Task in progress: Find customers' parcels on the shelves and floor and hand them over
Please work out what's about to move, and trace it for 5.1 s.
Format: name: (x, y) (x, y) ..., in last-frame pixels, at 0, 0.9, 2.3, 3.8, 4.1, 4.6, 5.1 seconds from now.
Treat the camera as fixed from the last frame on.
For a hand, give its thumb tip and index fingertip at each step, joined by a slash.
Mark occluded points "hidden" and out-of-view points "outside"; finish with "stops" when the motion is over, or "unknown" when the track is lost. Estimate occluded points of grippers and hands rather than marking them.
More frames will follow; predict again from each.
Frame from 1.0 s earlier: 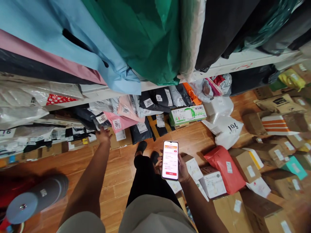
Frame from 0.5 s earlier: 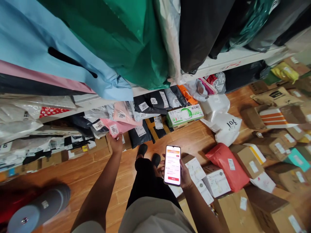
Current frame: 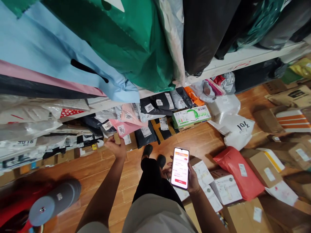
smartphone: (180, 168) (177, 167) (161, 149) (159, 143) (214, 215) hidden hidden
large gray plastic mailer bag: hidden hidden hidden (106, 180) (106, 226) outside outside
right hand: (187, 162)/(173, 157) (182, 161)/(170, 158) (164, 144)/(156, 143) (161, 136)/(154, 137) (218, 207)/(202, 197) unknown

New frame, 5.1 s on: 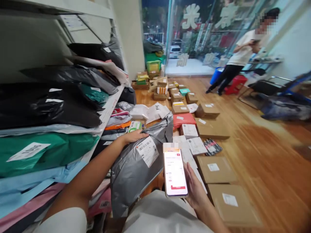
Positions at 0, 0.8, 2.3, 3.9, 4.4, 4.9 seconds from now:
smartphone: (175, 171) outside hidden hidden hidden hidden
large gray plastic mailer bag: (139, 163) (176, 184) outside hidden hidden hidden
left hand: (150, 135)/(148, 138) (237, 189)/(229, 183) unknown
right hand: (184, 163)/(172, 163) outside unknown

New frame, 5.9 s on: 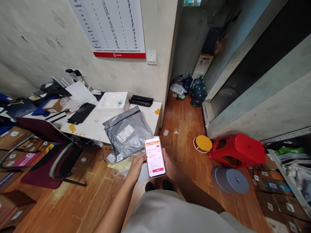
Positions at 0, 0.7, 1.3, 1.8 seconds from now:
smartphone: (155, 157) (182, 163) (194, 165) (195, 166)
left hand: (147, 156)/(153, 154) (184, 152)/(175, 149) (187, 157)/(183, 150) (188, 167)/(183, 150)
right hand: (163, 148)/(153, 149) (190, 157)/(180, 154) (202, 155)/(188, 156) (202, 156)/(189, 157)

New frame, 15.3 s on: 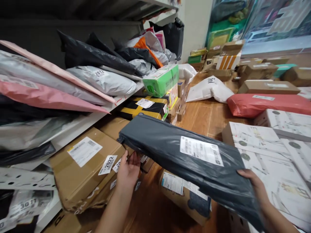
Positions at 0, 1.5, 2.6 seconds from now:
small cardboard box with dark blue print: (186, 195) (189, 182) (177, 128)
long flat parcel wrapped in dark blue-gray plastic: (190, 162) (123, 129) (123, 129)
left hand: (128, 153)/(129, 154) (165, 163)/(164, 161) (147, 154)/(147, 147)
right hand: (229, 167)/(222, 163) (196, 172)/(199, 174) (183, 118)/(185, 117)

